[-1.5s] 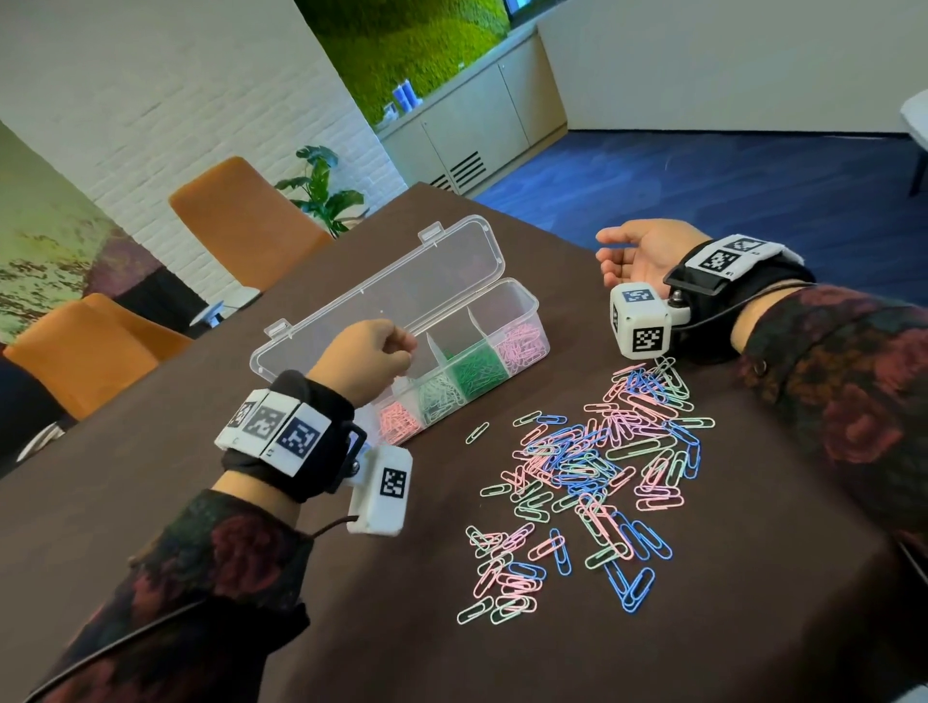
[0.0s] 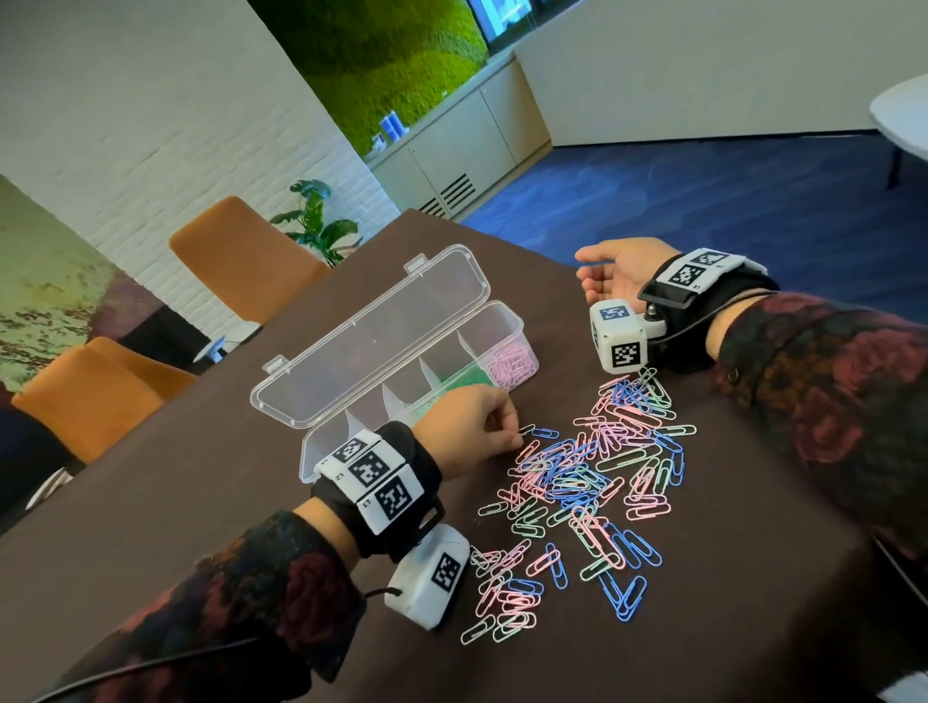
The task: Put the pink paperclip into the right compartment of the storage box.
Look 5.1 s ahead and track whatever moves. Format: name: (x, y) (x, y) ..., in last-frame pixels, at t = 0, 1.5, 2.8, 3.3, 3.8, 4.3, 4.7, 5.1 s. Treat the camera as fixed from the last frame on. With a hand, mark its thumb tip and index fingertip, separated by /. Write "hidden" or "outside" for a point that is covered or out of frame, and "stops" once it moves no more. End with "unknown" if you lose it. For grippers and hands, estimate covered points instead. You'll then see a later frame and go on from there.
bunch of light green paperclips: (529, 517) (530, 519) (462, 446) hidden hidden hidden hidden hidden
few pink paperclips: hidden hidden (522, 515) (522, 515) (522, 515) (531, 513) (544, 517) (518, 517)
left hand: (522, 435)/(514, 430) (523, 523)/(517, 515) (470, 445)/(459, 456) (386, 358)/(389, 381) (491, 480)/(494, 473) (536, 519)/(521, 501) (532, 517)/(529, 514) (512, 529)/(510, 506)

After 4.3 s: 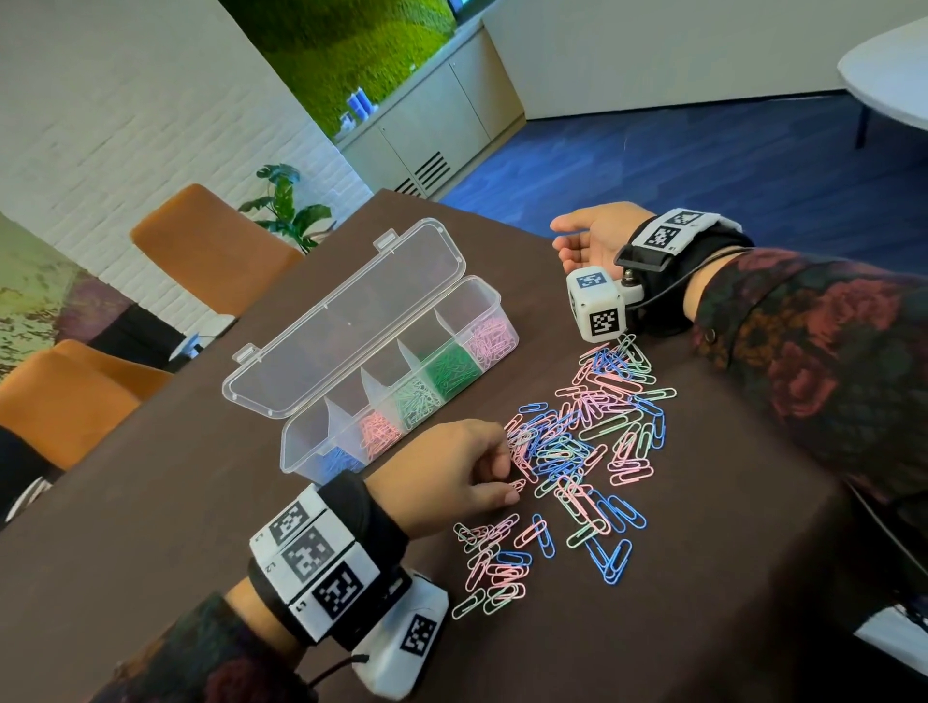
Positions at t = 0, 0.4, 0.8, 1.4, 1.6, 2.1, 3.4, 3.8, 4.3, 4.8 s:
few pink paperclips: (516, 486) (529, 489) (504, 491) (499, 495) (499, 498) (509, 489) (523, 482) (352, 399) hidden hidden
left hand: (521, 492)/(505, 474) (518, 490)/(514, 487) (498, 503)/(495, 480) (480, 512)/(476, 494) (480, 509)/(477, 503) (503, 494)/(494, 495) (513, 486)/(501, 485) (356, 400)/(341, 418) (356, 400)/(356, 401) (501, 533)/(492, 521)

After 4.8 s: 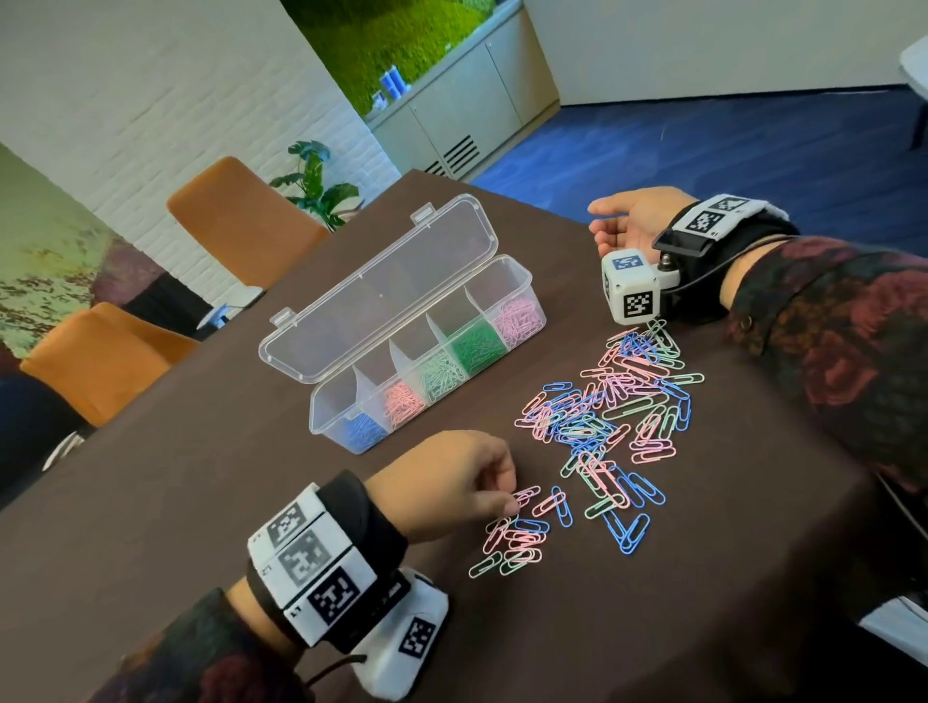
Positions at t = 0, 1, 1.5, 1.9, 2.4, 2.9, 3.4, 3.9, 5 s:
small bunch of pink paperclips: (519, 502) (511, 502) (494, 444) (464, 464) (465, 466) (465, 469) (467, 471) (469, 473) (531, 543)
left hand: (519, 503)/(511, 492) (512, 507)/(507, 501) (502, 466)/(488, 456) (479, 445)/(474, 443) (499, 525)/(481, 527) (474, 433)/(501, 445) (565, 502)/(542, 495) (486, 455)/(494, 447) (538, 544)/(522, 540)

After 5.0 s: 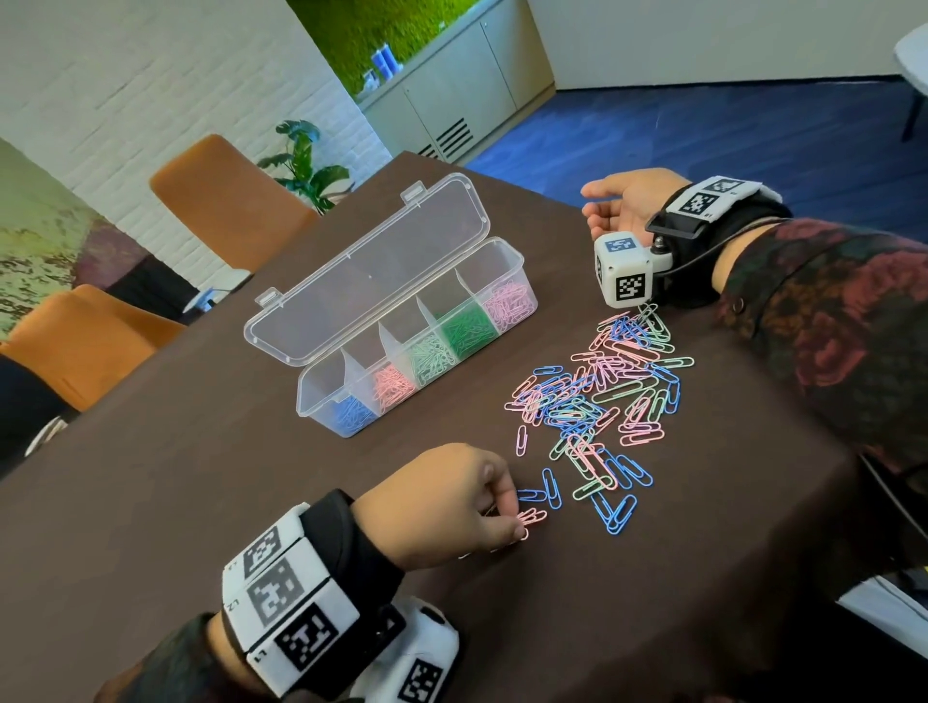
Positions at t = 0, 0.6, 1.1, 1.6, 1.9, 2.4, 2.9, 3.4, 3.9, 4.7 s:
small bunch of pink paperclips: (519, 525) (441, 446) (479, 487) (512, 523) (465, 455) hidden hidden hidden hidden hidden
bunch of pink paperclips: hidden hidden (590, 458) (590, 458) (590, 458) (590, 458) (590, 458) (590, 458) (588, 435) (589, 443)
left hand: (526, 525)/(510, 521) (457, 450)/(470, 444) (493, 519)/(486, 511) (512, 537)/(492, 528) (477, 471)/(445, 469) (351, 340)/(341, 355) (337, 302)/(348, 313) (522, 420)/(524, 419) (581, 434)/(571, 423) (594, 445)/(599, 429)

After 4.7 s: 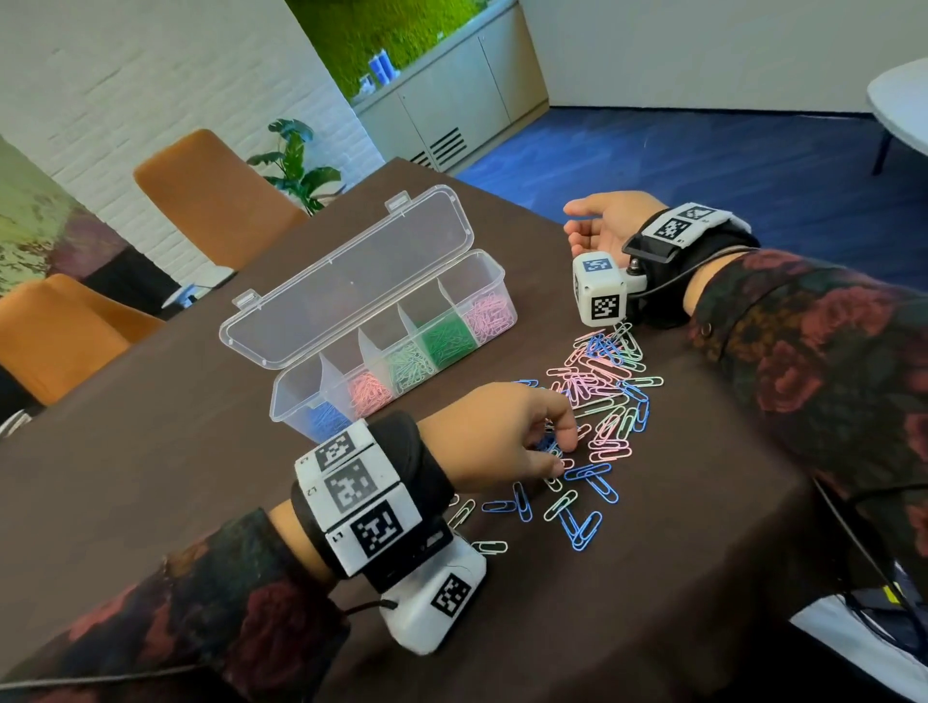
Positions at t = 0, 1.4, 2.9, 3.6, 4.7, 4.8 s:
bunch of pink paperclips: (560, 458) (506, 416) (568, 401) (615, 411) hidden hidden
left hand: (565, 459)/(570, 444) (518, 425)/(513, 407) (607, 440)/(589, 427) (618, 429)/(630, 416) (572, 398)/(586, 412) (582, 410)/(582, 416)

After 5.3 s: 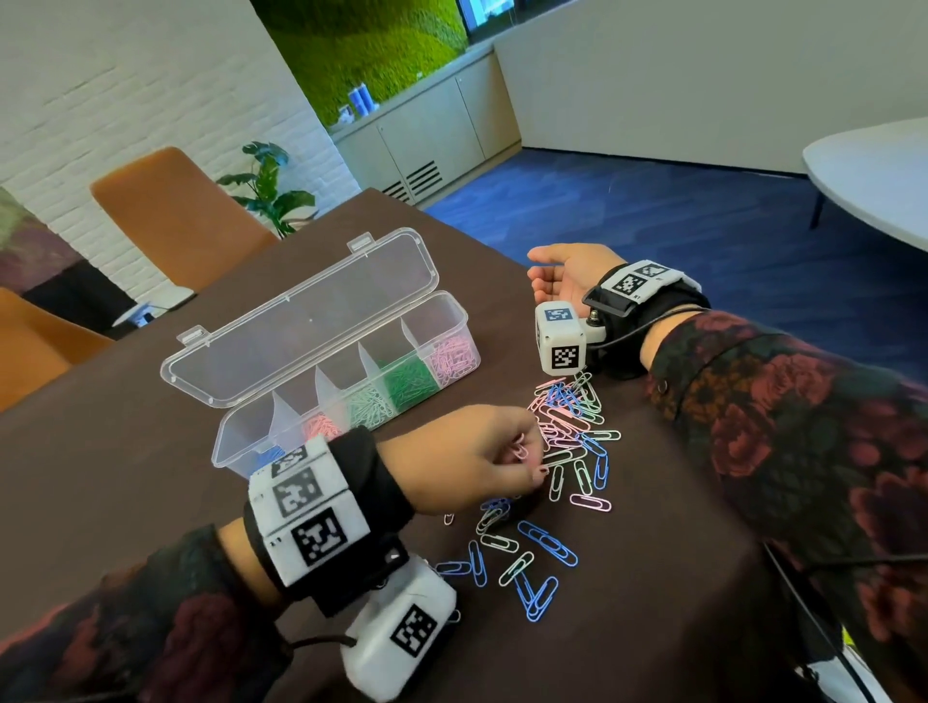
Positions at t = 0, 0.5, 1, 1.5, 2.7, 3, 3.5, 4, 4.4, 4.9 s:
bunch of pink paperclips: (521, 449) (422, 432) hidden hidden (312, 406) hidden hidden hidden hidden hidden
pink paperclip: hidden hidden hidden hidden hidden hidden hidden (461, 448) (430, 425) (450, 437)
left hand: (545, 475)/(530, 468) (444, 407)/(440, 401) (443, 423)/(454, 422) (454, 426)/(445, 437) (288, 382)/(292, 399) (283, 379)/(296, 387) (474, 464)/(471, 435) (464, 462)/(462, 459) (435, 428)/(450, 419) (454, 412)/(486, 422)

